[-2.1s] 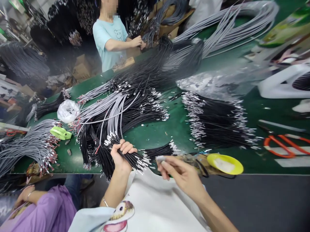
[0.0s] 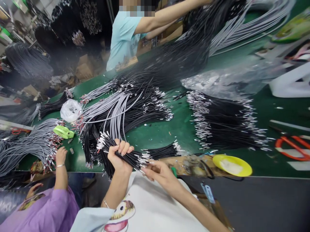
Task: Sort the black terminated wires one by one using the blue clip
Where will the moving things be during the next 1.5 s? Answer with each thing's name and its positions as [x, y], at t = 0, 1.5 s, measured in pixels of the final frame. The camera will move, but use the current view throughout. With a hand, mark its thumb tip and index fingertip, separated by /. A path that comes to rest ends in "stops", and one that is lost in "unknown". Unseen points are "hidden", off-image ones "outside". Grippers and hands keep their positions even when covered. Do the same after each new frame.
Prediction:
left hand: [118, 143]/[117, 148] [117, 151]/[113, 152]
right hand: [139, 168]/[144, 172] [132, 162]/[142, 169]

